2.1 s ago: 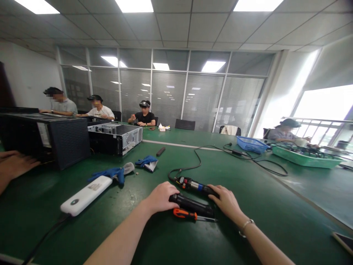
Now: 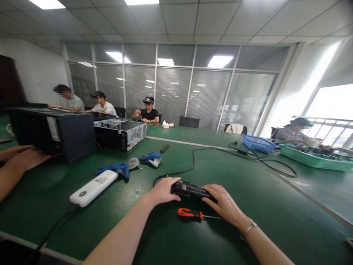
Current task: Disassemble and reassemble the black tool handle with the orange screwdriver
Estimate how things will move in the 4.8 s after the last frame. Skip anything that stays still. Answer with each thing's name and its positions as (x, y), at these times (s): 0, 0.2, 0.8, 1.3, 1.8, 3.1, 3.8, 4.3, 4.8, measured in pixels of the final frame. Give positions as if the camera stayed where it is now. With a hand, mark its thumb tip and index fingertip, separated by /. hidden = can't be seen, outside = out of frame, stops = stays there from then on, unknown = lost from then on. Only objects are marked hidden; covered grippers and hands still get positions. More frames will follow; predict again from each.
left hand: (180, 202)/(182, 179) (180, 202)/(181, 179) (177, 195)/(179, 184) (177, 195)/(178, 178) (178, 196)/(179, 181) (172, 193)/(176, 186) (170, 197)/(180, 183) (174, 200)/(181, 185) (173, 200)/(181, 186)
right hand: (204, 198)/(201, 191) (202, 197)/(199, 190) (203, 195)/(199, 186) (203, 193)/(200, 186) (204, 192)/(200, 184) (204, 194)/(200, 186) (201, 195)/(196, 187) stops

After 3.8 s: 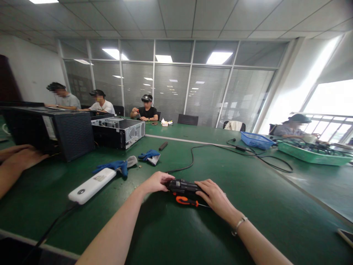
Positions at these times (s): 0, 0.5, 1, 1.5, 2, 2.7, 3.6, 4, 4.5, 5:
corded electric tool body: (194, 193) (194, 192) (194, 191) (194, 191) (197, 190) (197, 193) (198, 192) stops
orange screwdriver: (194, 203) (194, 203) (194, 203) (194, 203) (191, 202) (186, 187) (183, 189) (181, 192) (183, 191) (187, 189)
left hand: (168, 194)/(177, 180) (171, 196)/(179, 181) (170, 196)/(179, 183) (172, 197)/(178, 183) (179, 193)/(185, 180) (180, 194)/(186, 183) (182, 193)/(185, 185) (181, 193)/(185, 186) (184, 196)/(188, 189) (185, 196)/(188, 189)
right hand: (198, 191)/(193, 184) (198, 192)/(193, 184) (197, 191)/(192, 184) (197, 194)/(193, 184) (190, 205)/(186, 197) (191, 193)/(192, 179) (187, 194)/(183, 183) (187, 196)/(181, 184) (188, 196)/(185, 185) (191, 193)/(189, 183)

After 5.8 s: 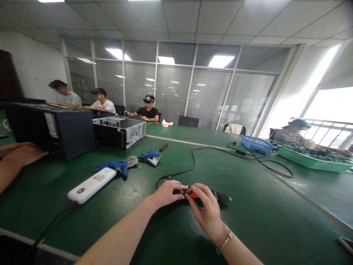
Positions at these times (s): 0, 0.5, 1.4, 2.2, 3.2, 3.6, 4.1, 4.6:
orange screwdriver: (192, 194) (190, 192) (192, 193) (204, 182) (198, 181) (193, 174) stops
right hand: (192, 197)/(190, 187) (193, 197)/(191, 186) (192, 196)/(191, 184) (204, 184)/(216, 172) (199, 182)/(205, 168) (190, 176)/(195, 160) (192, 178)/(197, 163) (194, 178)/(198, 164)

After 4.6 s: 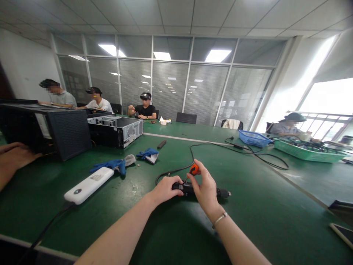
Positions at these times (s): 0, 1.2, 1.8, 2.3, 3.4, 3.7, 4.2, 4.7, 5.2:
black tool handle shell: (192, 189) (194, 190) (194, 189) (195, 189) (201, 189) (199, 189) (199, 190) (202, 190) (202, 190)
corded electric tool body: (200, 192) (201, 192) (201, 192) (201, 193) (207, 193) stops
orange screwdriver: (192, 172) (188, 175) (189, 175) (189, 174) (193, 174) (188, 177) (186, 177) stops
left hand: (183, 195)/(183, 185) (183, 196)/(183, 187) (183, 195)/(183, 186) (181, 195)/(184, 185) (179, 189)/(182, 189) stops
right hand: (191, 175)/(195, 161) (189, 179)/(190, 164) (190, 178)/(189, 165) (190, 178)/(190, 165) (193, 179)/(202, 166) (189, 182)/(192, 169) (188, 181)/(190, 168) (186, 182)/(183, 169) (185, 183)/(184, 169)

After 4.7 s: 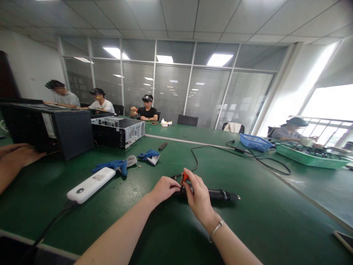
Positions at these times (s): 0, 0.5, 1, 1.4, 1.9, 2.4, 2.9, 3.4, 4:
orange screwdriver: (184, 179) (184, 179) (185, 180) (184, 180) (184, 181) (184, 180) (185, 180) (182, 178) (176, 222)
right hand: (188, 184)/(185, 170) (186, 184)/(185, 170) (186, 185)/(186, 172) (185, 185)/(185, 172) (186, 186)/(186, 172) (186, 185)/(185, 172) (188, 185)/(186, 172) (191, 184)/(196, 167) (190, 224)/(178, 214)

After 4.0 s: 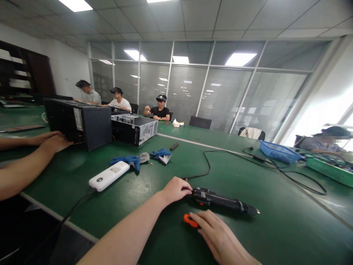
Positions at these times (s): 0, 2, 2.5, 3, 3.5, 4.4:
black tool handle shell: (215, 199) hidden (256, 192) (230, 190) (203, 195) (201, 194)
corded electric tool body: (223, 203) hidden (309, 218) stops
orange screwdriver: (197, 225) (234, 205) stops
left hand: (191, 193)/(194, 192) (191, 192)/(193, 193) (191, 191)/(192, 194) (191, 190)/(194, 187) (188, 198)/(190, 180) (188, 198)/(190, 189)

